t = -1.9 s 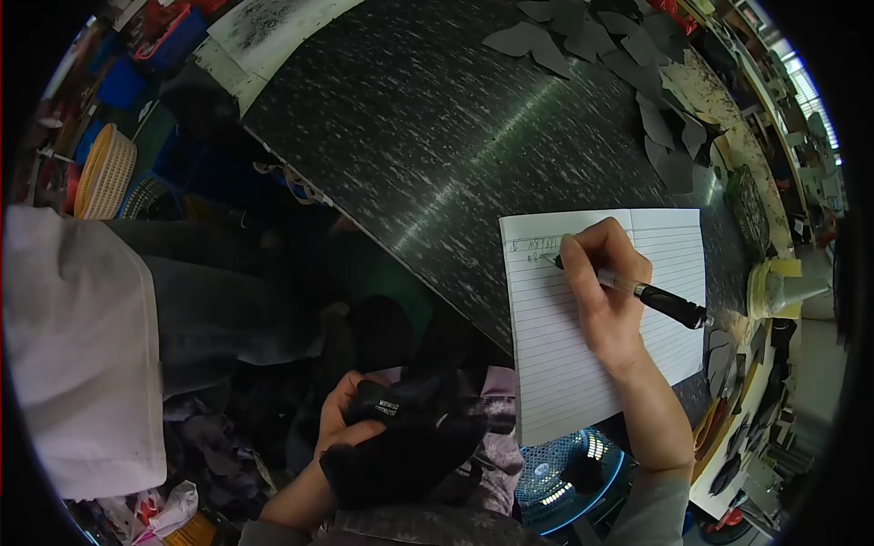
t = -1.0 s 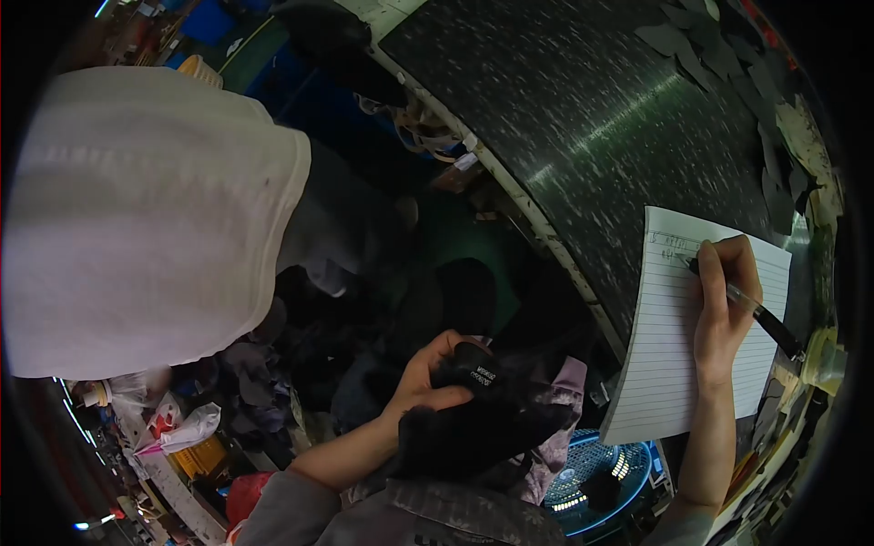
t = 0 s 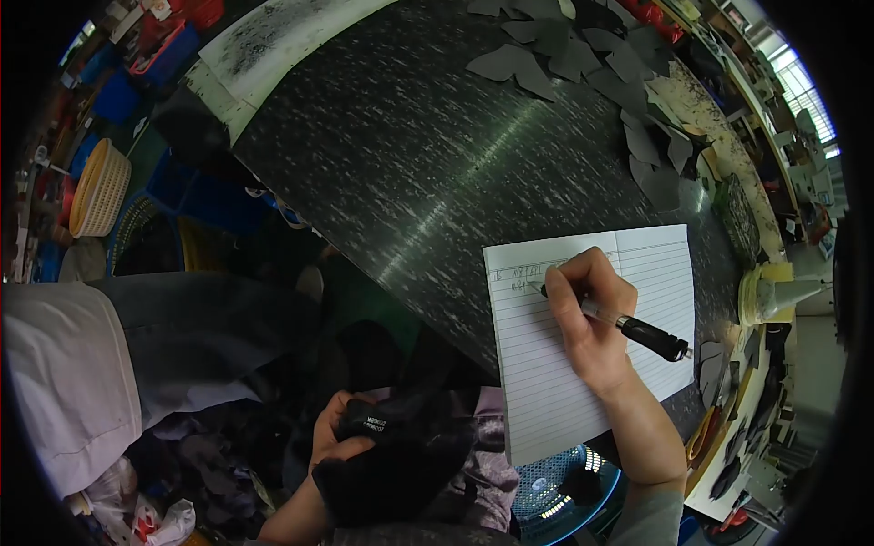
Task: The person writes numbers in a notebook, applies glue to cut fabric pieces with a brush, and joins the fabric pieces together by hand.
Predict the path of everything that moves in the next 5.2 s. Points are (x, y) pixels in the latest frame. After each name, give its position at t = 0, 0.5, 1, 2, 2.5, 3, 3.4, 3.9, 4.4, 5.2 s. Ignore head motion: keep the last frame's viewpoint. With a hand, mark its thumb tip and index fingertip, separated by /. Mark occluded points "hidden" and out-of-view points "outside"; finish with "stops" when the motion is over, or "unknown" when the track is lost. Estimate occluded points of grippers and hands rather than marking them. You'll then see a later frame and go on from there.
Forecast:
black and clear pen: (617, 321) (622, 313) (634, 307) (645, 299) (644, 304) (648, 304) (649, 302) (654, 298) (676, 289) (649, 305)
right hand: (549, 275)/(564, 287) (555, 274)/(568, 288) (566, 274)/(574, 293) (585, 263)/(590, 284) (585, 265)/(588, 284) (587, 269)/(595, 283) (590, 265)/(599, 283) (600, 260)/(600, 281) (615, 260)/(615, 273) (591, 269)/(602, 280)

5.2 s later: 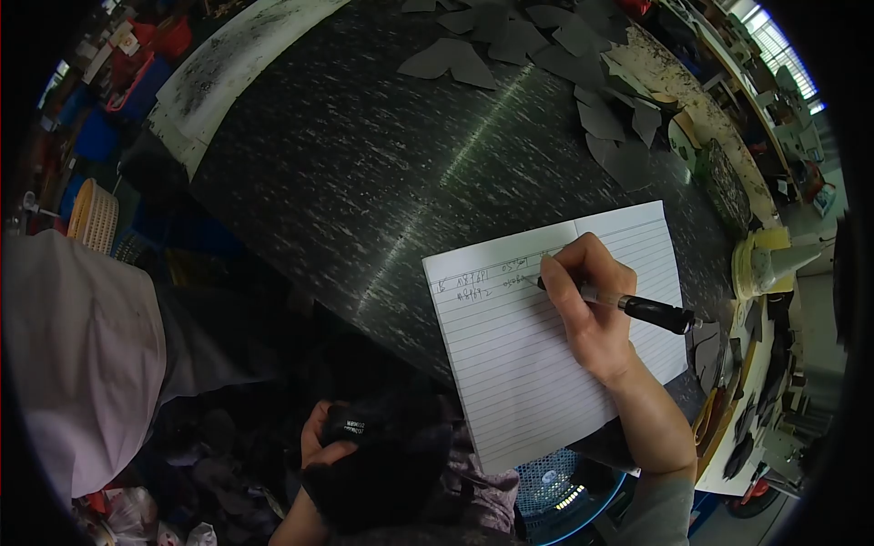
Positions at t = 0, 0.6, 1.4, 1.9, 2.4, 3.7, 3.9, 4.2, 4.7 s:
black and clear pen: (615, 300) (623, 286) (628, 292) (645, 287) (668, 276) (665, 264) (653, 274) (654, 277) (650, 282)
loose stack of black fabric pieces: (376, 461) (374, 465) (380, 466) (370, 462) (279, 456) hidden hidden hidden hidden
left hand: (351, 443)/(349, 412) (354, 446)/(353, 412) (355, 442)/(351, 412) (347, 438)/(355, 406) (238, 418)/(238, 403) (355, 450)/(370, 433) (536, 431)/(568, 400) (556, 356)/(565, 307) (559, 358)/(563, 308)
right hand: (543, 268)/(557, 277) (557, 251)/(562, 273) (564, 258)/(572, 271) (584, 248)/(588, 273) (613, 240)/(616, 260) (595, 248)/(601, 255) (591, 249)/(597, 257) (591, 251)/(600, 259) (584, 252)/(597, 262)

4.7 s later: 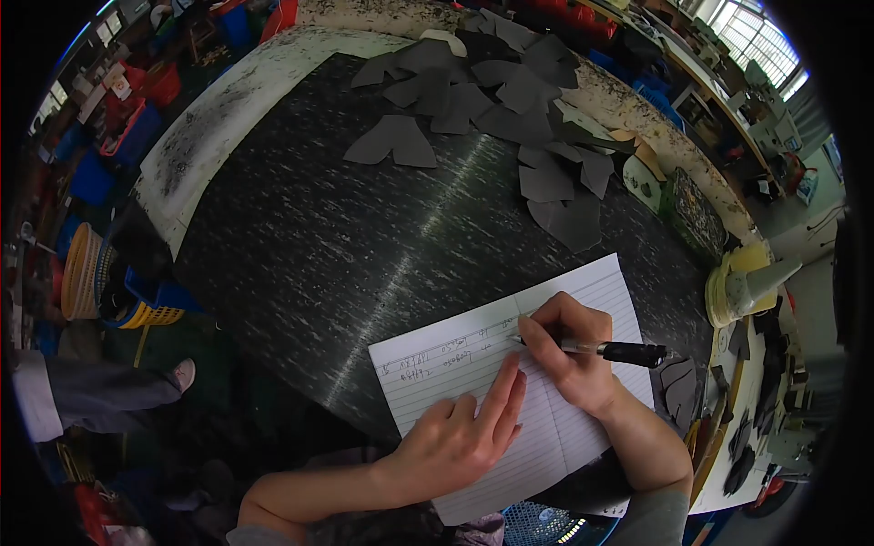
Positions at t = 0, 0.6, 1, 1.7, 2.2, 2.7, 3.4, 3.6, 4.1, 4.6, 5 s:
black and clear pen: (591, 348) (589, 352) (589, 352) (630, 315) (252, 465) (215, 433) (102, 272) (155, 235) (137, 271) (133, 285) (115, 284)
blue rectangular plastic bin: (161, 292) (161, 292) (161, 292) (161, 292) (161, 292) (161, 292) (161, 292) (160, 267) (153, 212) stops
round blue mesh basket: hidden hidden hidden (123, 264) (123, 264) (123, 264) (123, 264) (123, 264) (123, 264) (139, 270) (147, 277)
open lined notebook: (519, 388) (519, 388) (519, 388) (525, 377) (550, 331) stops
left hand: (506, 422)/(507, 378) (505, 421)/(505, 377) (505, 421)/(507, 379) (375, 494)/(386, 474) outside (269, 503)/(262, 485) (137, 352)/(138, 346) (166, 321)/(168, 325) (133, 317)/(140, 331) (160, 303)/(164, 317) (131, 318)/(141, 328)
right hand: (520, 327)/(536, 334) (517, 331)/(534, 337) (522, 327)/(537, 332) (592, 267)/(587, 252) (197, 425)/(183, 410) (219, 409)/(202, 406) (107, 283)/(106, 280) (156, 242)/(153, 240) (139, 276)/(132, 275) (135, 289)/(128, 288) (117, 291)/(112, 283)

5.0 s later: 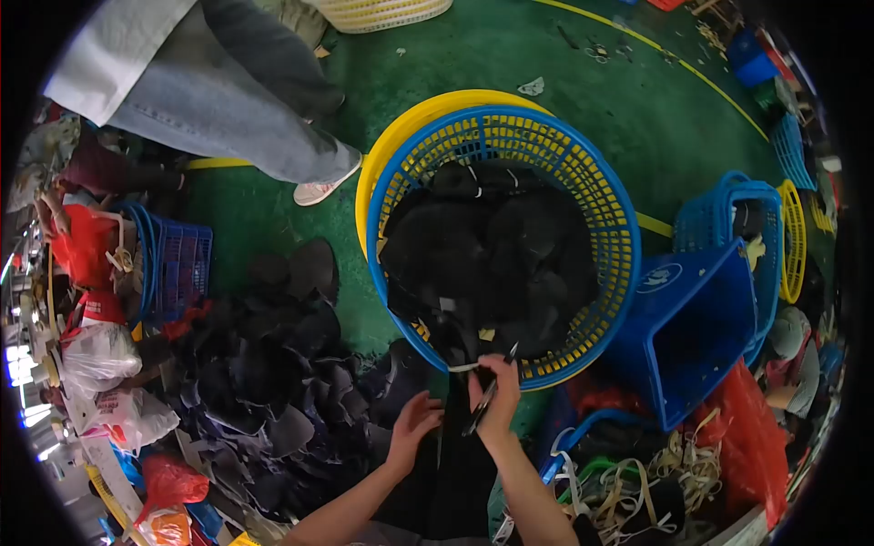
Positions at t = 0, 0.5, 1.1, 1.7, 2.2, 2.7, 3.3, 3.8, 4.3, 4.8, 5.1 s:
black and clear pen: (489, 392) hidden hidden hidden hidden outside outside outside stops
rubber-banded bundle of black fabric: (463, 366) hidden outside outside outside outside outside stops

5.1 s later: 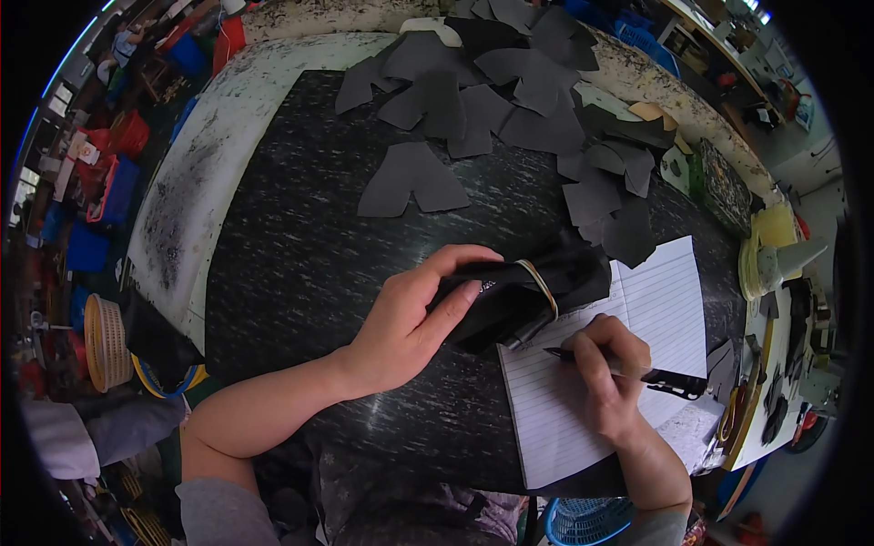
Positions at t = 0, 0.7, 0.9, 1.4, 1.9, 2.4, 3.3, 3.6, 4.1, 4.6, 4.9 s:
black and clear pen: (631, 373) (624, 375) (625, 374) (631, 373) (633, 371) (635, 371) (640, 368) (654, 361) (680, 363) (654, 365) (661, 364)
left hand: (479, 286)/(495, 256) (468, 275)/(493, 254) (471, 276)/(493, 255) (472, 279)/(494, 255) (471, 278)/(497, 253) (477, 278)/(499, 254) (471, 277)/(492, 252) (467, 254)/(487, 246) stops
right hand: (568, 350)/(573, 355) (565, 347)/(574, 348) (565, 343)/(579, 347) (574, 344)/(584, 350) (582, 340)/(591, 343) (583, 337)/(593, 342) (593, 335)/(601, 345) (612, 322)/(610, 333) (631, 337)/(635, 333) (608, 331)/(617, 334) (614, 330)/(623, 333)

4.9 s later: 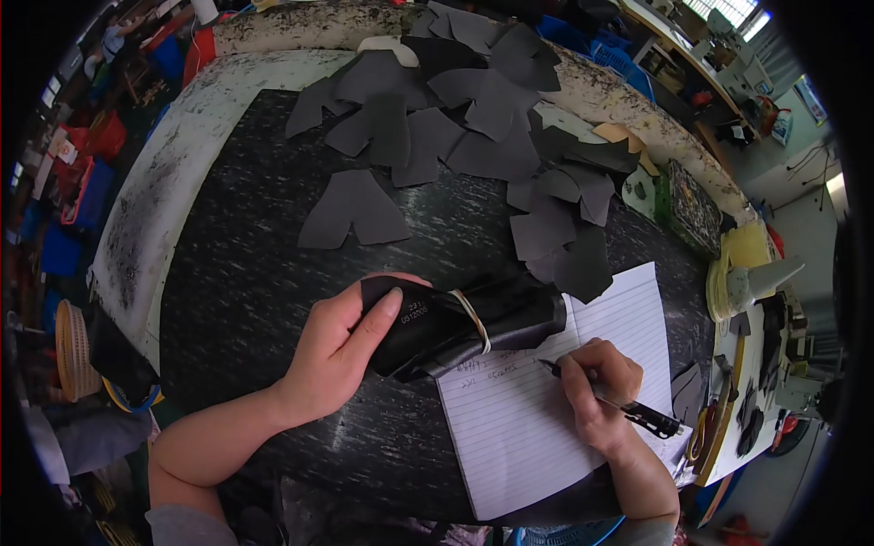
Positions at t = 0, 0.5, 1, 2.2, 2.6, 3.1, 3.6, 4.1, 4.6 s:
black and clear pen: (615, 400) (624, 395) (542, 437) (635, 369) (638, 379) (631, 384) (275, 388) (123, 341) (81, 319)
rubber-banded bundle of black fabric: (463, 324) (465, 324) (463, 398) (461, 325) (459, 326) (466, 326) (138, 236) (97, 363) (138, 372)
left hand: (396, 297)/(423, 287) (401, 307)/(422, 288) (419, 419)/(440, 358) (415, 353)/(425, 295) (411, 353)/(424, 294) (421, 364)/(437, 291) (141, 267)/(126, 227) (109, 384)/(91, 364) (142, 386)/(135, 371)
right hand: (564, 366)/(573, 369) (579, 358)/(586, 363) (491, 417)/(504, 399) (584, 343)/(591, 352) (579, 351)/(590, 355) (568, 362)/(581, 362) (347, 338)/(326, 317) (134, 294)/(128, 290) (85, 317)/(84, 315)

